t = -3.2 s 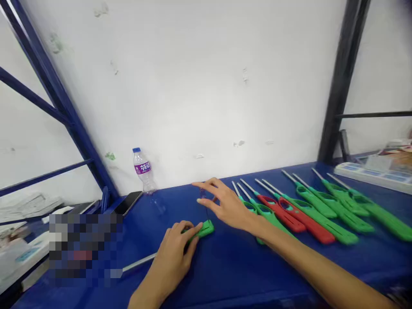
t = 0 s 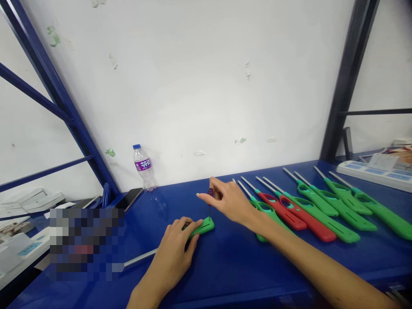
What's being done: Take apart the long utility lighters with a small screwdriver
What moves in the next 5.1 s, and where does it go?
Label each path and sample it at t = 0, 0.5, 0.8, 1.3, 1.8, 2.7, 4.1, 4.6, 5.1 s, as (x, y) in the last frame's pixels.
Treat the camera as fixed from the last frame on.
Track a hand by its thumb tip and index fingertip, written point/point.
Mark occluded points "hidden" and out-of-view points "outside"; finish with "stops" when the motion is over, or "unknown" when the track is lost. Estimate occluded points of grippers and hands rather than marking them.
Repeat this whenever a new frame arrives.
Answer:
small red and blue screwdriver: (211, 194) (208, 197) (207, 195) (210, 199) (211, 196) (212, 198) (207, 199) (208, 200) (205, 203)
right hand: (198, 195)/(211, 199) (200, 188)/(202, 201) (206, 180)/(198, 194) (204, 188)/(212, 191) (211, 177)/(204, 185) (206, 187)/(212, 189) (203, 189)/(209, 192) (199, 192)/(213, 192) (197, 196)/(202, 198)

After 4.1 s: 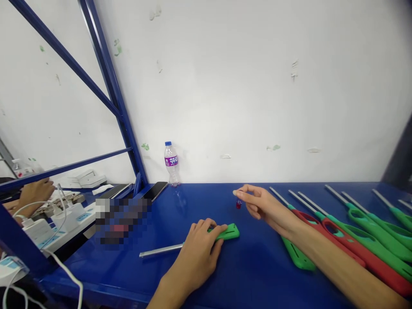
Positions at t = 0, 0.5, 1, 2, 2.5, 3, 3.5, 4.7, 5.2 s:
green long utility lighter: (223, 233) (224, 233) (223, 233) (222, 234) (223, 233) (223, 231) (221, 230) (217, 209) (218, 220)
left hand: (221, 240)/(231, 228) (220, 238)/(230, 228) (221, 238)/(230, 228) (221, 240)/(230, 227) (221, 237)/(229, 226) (215, 236)/(230, 226) (212, 231)/(225, 227) (210, 223)/(216, 219) (222, 233)/(219, 210)
right hand: (236, 193)/(240, 197) (232, 195)/(245, 198) (229, 199)/(232, 202) (229, 196)/(244, 203) (231, 195)/(243, 202) (235, 202)/(234, 200) (224, 224)/(225, 221) (226, 212)/(223, 213) (226, 238)/(230, 238)

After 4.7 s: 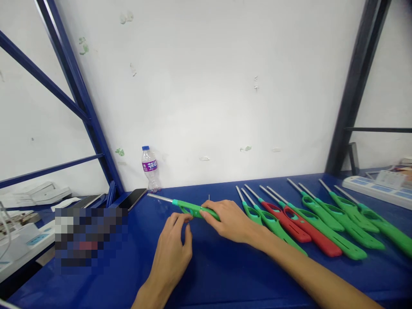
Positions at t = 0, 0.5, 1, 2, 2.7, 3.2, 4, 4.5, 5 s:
green long utility lighter: (194, 210) (195, 220) (185, 219) (190, 228) (193, 228) (206, 230) (206, 237) (201, 232) (204, 233)
small red and blue screwdriver: (209, 200) (209, 206) (208, 207) (206, 207) (222, 209) (210, 207) (221, 199) (219, 198) (222, 201)
left hand: (188, 224)/(194, 220) (199, 232)/(196, 211) (187, 225)/(187, 212) (187, 230)/(191, 226) (195, 230)/(198, 224) (204, 237)/(211, 227) (202, 234)/(204, 238) (200, 238)/(208, 228) (201, 239)/(211, 229)
right hand: (203, 212)/(201, 213) (202, 236)/(206, 236) (206, 221)/(205, 223) (207, 222)/(209, 218) (223, 212)/(225, 209) (213, 208)/(216, 209) (221, 174)/(219, 190) (216, 180)/(217, 195) (218, 182)/(218, 195)

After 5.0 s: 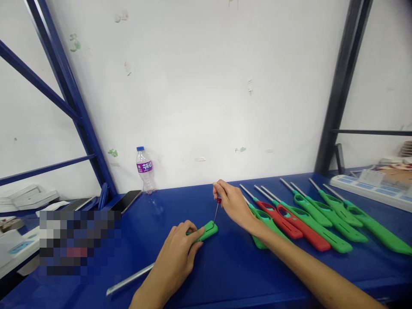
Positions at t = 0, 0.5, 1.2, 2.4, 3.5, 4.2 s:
right hand: (214, 182)/(214, 195) (212, 186)/(212, 199) (205, 190)/(207, 193) (209, 187)/(206, 188) (212, 183)/(208, 188) (211, 184)/(206, 187)

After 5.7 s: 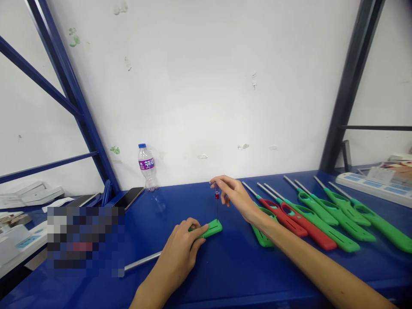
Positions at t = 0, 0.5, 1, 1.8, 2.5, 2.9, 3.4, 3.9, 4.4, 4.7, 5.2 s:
right hand: (215, 179)/(211, 183) (214, 180)/(212, 182) (213, 181)/(207, 184) (209, 189)/(208, 187) (212, 190)/(208, 188) (215, 191)/(206, 183) (215, 192)/(208, 182) (215, 192)/(208, 181) (215, 193)/(207, 188) (212, 192)/(207, 197) (216, 178)/(221, 193)

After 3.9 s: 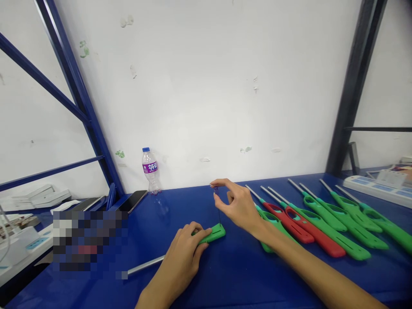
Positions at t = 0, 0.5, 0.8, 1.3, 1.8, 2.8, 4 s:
green long utility lighter: (209, 235) (209, 236) (209, 236) (209, 235) (210, 236) (211, 237) (201, 231)
small red and blue screwdriver: (218, 201) (217, 202) (216, 206) (221, 205) (220, 201) (220, 204) (220, 212)
left hand: (204, 242)/(214, 229) (204, 241)/(215, 229) (204, 241)/(215, 229) (204, 242)/(214, 231) (205, 242)/(216, 229) (205, 243)/(217, 229) (191, 234)/(203, 225)
right hand: (217, 196)/(211, 185) (217, 197)/(210, 193) (215, 196)/(210, 202) (218, 182)/(223, 197) (212, 191)/(213, 188) (216, 188)/(210, 191) (212, 219)/(213, 217)

